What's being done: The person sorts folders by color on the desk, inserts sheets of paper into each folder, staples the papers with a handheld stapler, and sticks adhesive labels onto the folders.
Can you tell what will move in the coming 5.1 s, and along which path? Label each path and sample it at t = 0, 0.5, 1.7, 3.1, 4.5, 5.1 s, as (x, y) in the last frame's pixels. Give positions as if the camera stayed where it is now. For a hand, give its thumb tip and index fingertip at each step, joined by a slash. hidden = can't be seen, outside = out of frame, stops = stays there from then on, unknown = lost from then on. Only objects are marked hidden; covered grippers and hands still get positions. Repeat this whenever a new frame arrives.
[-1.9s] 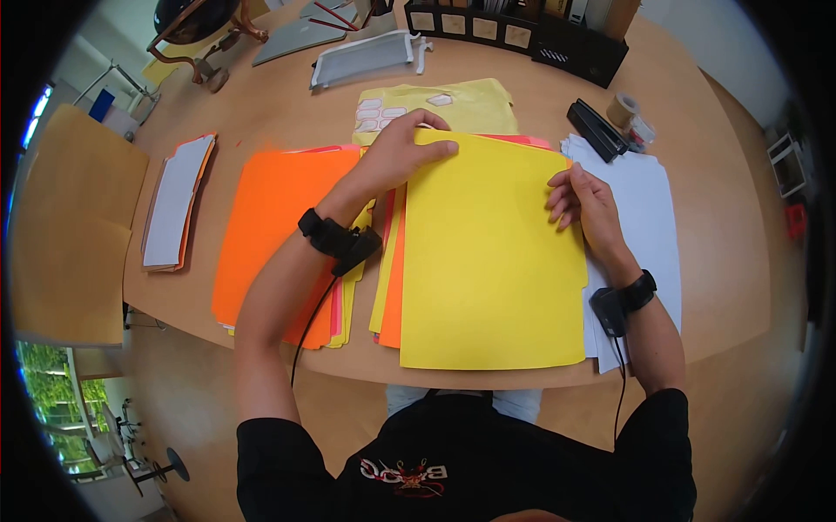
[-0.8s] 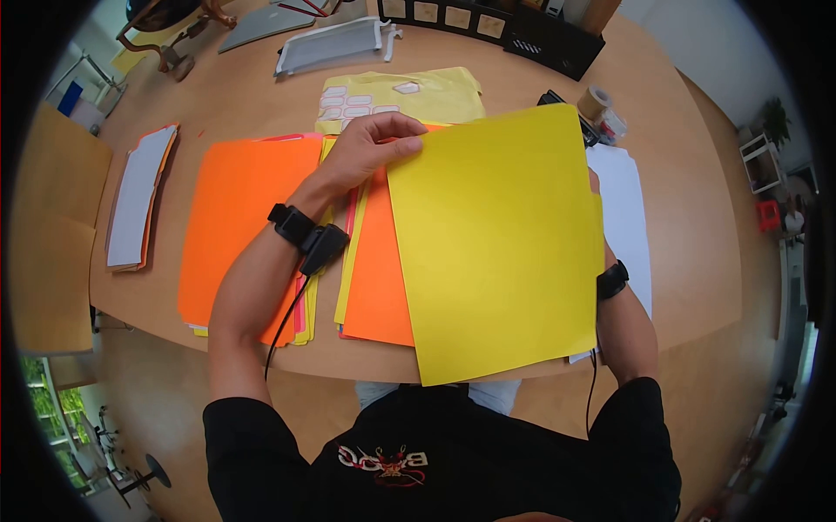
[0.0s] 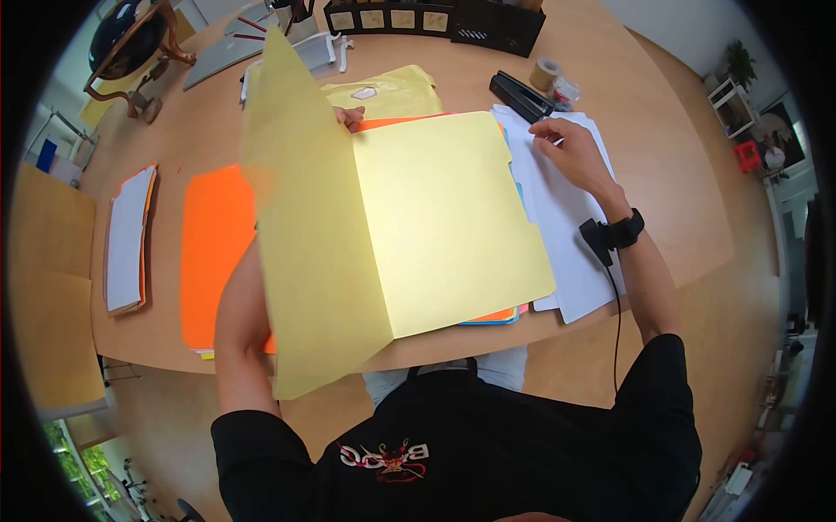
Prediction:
yellow folder: (379, 235) (370, 229) (373, 238) (335, 241) stops
white sheet of paper: (564, 222) (576, 215) (619, 138) (457, 229) stops
left hand: (338, 123)/(346, 126) (334, 137)/(344, 138) (338, 149)/(348, 149) (349, 131)/(358, 128) (369, 128)/(377, 122) (366, 132)/(373, 125)
right hand: (536, 142)/(534, 133) (591, 168)/(607, 153) (668, 96)/(661, 101) (510, 106)/(529, 96) (442, 179)/(430, 129) (428, 253)/(406, 189)

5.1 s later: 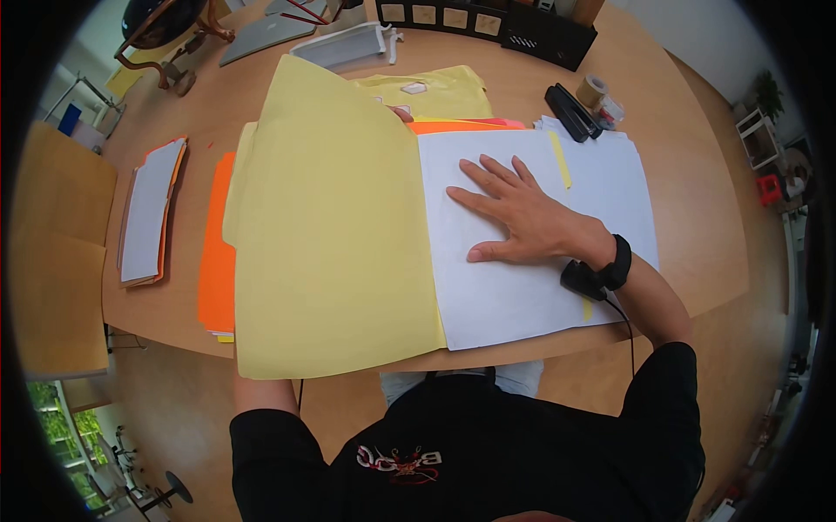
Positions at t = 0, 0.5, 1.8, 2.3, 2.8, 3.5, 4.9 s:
yellow folder: (372, 235) (534, 227) (503, 241) (498, 229) (503, 217) (251, 218) (261, 240)
orange folder: (451, 127) (451, 127) (451, 127) (451, 127) (451, 127) (451, 127) (475, 227)
left hand: (421, 128)/(427, 122) (439, 132)/(438, 118) (439, 158)/(436, 153) (434, 146)/(437, 142) (443, 151)/(437, 139) (190, 155)/(196, 150) (397, 137)/(389, 123)
right hand: (474, 259)/(457, 191) (490, 250)/(480, 195) (417, 122)/(421, 105) (532, 131)/(540, 108) (548, 135)/(542, 130) (549, 135)/(540, 147) (542, 147)/(543, 131)

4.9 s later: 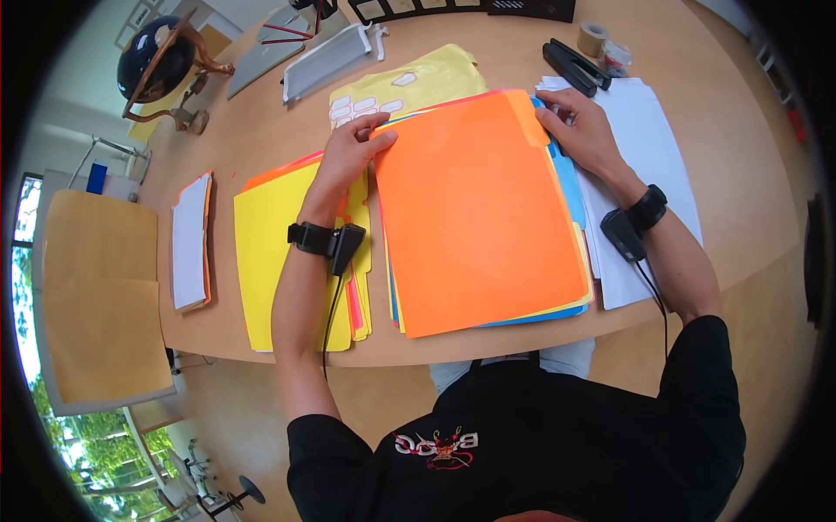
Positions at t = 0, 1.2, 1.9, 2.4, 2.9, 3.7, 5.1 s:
orange folder: (478, 213) (481, 220) (462, 221) (452, 226) (416, 230) (403, 234) (361, 243)
white sheet of paper: (643, 170) (643, 170) (643, 170) (643, 170) (633, 196) (616, 119) (489, 226)
left hand: (392, 135)/(385, 121) (400, 142)/(404, 124) (355, 108)/(366, 107) (350, 126)/(360, 116) (349, 128)/(353, 122) (344, 138)/(348, 132) (345, 143)/(350, 138)
right hand: (543, 112)/(543, 95) (533, 128)/(530, 108) (568, 97)/(569, 90) (642, 122)/(660, 104) (661, 139)/(674, 141) (686, 35)/(675, 37) (553, 81)/(575, 62)

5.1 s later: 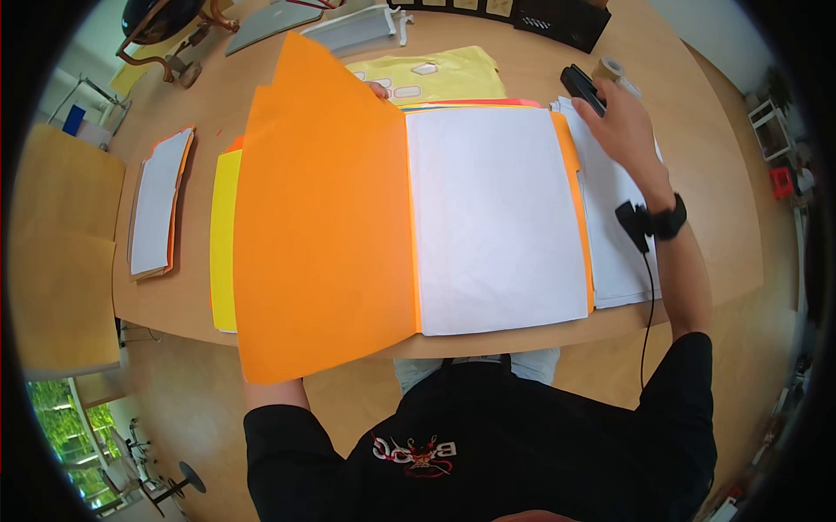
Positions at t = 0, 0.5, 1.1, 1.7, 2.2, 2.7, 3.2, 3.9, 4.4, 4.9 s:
orange folder: (366, 222) (371, 220) (373, 221) (444, 225) (508, 231) (510, 236) (483, 228) (499, 206) (290, 220) (307, 237)
black stapler: (584, 90) (567, 58) (482, 48) (588, 95) (585, 99) (597, 98) stops
left hand: (359, 116)/(364, 113) (366, 112)/(370, 109) (389, 107)/(390, 107) unknown
right hand: (576, 102)/(597, 90) (557, 74)/(580, 68) (482, 71)/(497, 55) (583, 104)/(600, 96) (576, 90)/(595, 80) (418, 96)/(408, 81) (448, 119)/(454, 111) (573, 100)/(550, 101) (554, 116)/(546, 109) (550, 120)/(546, 112)

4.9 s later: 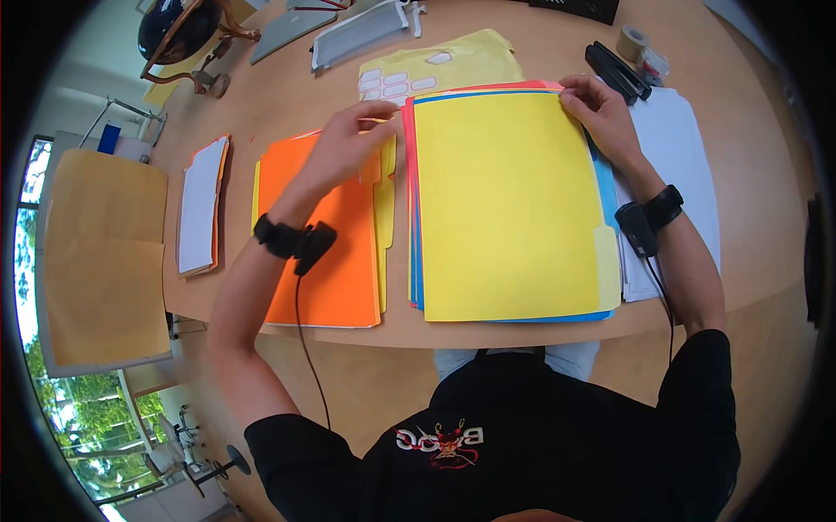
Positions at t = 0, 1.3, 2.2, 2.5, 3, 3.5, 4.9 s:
yellow folder: (512, 209) (523, 226) (521, 214) (518, 213) (517, 199) (515, 192) (460, 214)
left hand: (392, 124)/(387, 111) (447, 129)/(443, 118) (447, 108)/(443, 109) (444, 109)/(445, 108) (432, 96)/(441, 95) (422, 91)/(433, 86) (411, 94)/(414, 89)
right hand: (566, 97)/(562, 88) (556, 109)/(556, 93) (600, 82)/(604, 87) (609, 78)/(609, 81) (674, 139)/(689, 129) (677, 141)/(692, 134) (669, 146)/(684, 133)

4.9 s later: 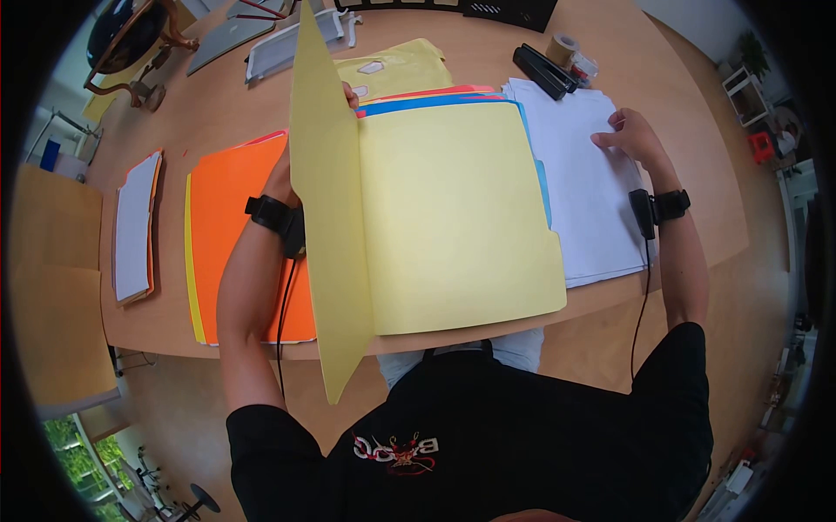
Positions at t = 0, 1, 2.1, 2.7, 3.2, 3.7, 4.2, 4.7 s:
yellow folder: (392, 219) hidden hidden hidden hidden hidden hidden (442, 215)
white sheet of paper: (588, 189) (596, 181) (451, 217) stops
black stapler: (543, 72) (543, 72) (543, 72) (543, 72) (537, 71) (477, 25) (425, 39) (538, 72)
right hand: (595, 142)/(611, 129) (625, 131)/(632, 128) (505, 118)/(508, 125) (501, 128)/(506, 133) (538, 70)/(556, 59) (479, 49)/(495, 31) (413, 56)/(429, 31) (531, 78)/(551, 71)

